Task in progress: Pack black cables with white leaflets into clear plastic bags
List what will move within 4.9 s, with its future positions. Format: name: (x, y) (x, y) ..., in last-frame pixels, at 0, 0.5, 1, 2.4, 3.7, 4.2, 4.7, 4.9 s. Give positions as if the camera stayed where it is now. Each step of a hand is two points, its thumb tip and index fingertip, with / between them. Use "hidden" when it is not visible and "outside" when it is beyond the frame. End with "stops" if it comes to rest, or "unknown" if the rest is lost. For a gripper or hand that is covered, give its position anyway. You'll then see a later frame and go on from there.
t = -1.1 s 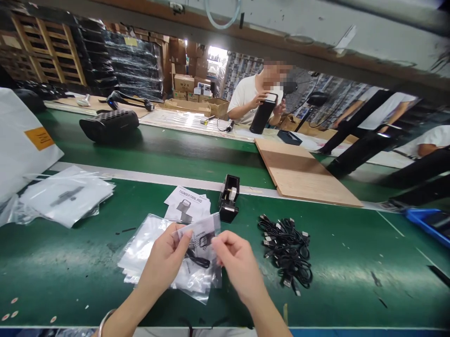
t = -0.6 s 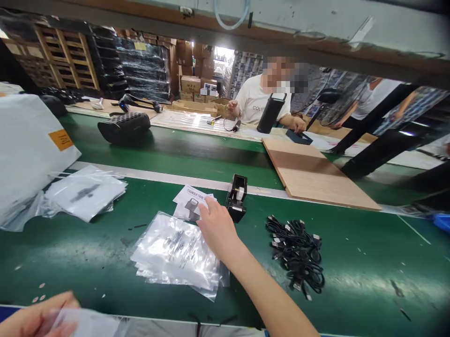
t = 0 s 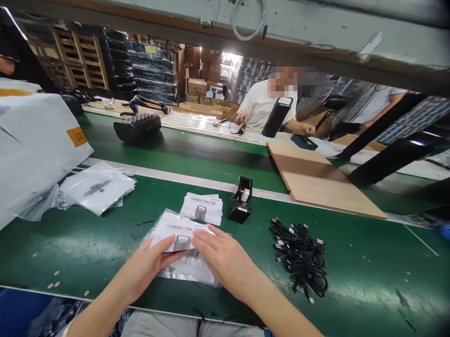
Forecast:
white printed leaflet: (180, 235) (254, 252) (257, 254) (218, 253) (206, 238) (201, 237) stops
clear plastic bag: (184, 262) (184, 262) (196, 243) (202, 242) (201, 238) (197, 238) (198, 241) (200, 242)
coiled black cable: hidden hidden hidden hidden (280, 230) (226, 252) (220, 249) (213, 254)
left hand: (174, 234)/(183, 230) (216, 256)/(204, 253) (208, 245)/(202, 253) (214, 258)/(211, 262) (217, 252)/(212, 258) (214, 247)/(212, 254) (218, 248)/(217, 254) (214, 236)/(214, 242)
right hand: (206, 247)/(195, 233) (263, 261)/(258, 254) (267, 264)/(259, 258) (220, 258)/(218, 274) (283, 235)/(277, 235) (239, 256)/(231, 256) (224, 246)/(221, 254) (219, 233)/(212, 252)

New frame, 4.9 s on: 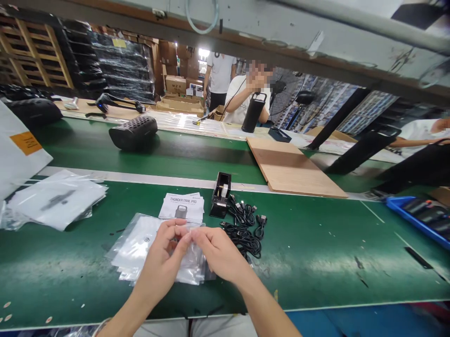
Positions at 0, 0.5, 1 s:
white printed leaflet: (169, 240) (161, 271) (174, 217)
clear plastic bag: (162, 243) (157, 272) (176, 236)
coiled black cable: (189, 252) (142, 285) (174, 246)
left hand: (188, 234)/(189, 241) (147, 236)/(167, 217) (167, 224)/(173, 229)
right hand: (192, 231)/(188, 251) (139, 234)/(153, 233) (196, 234)/(196, 212)

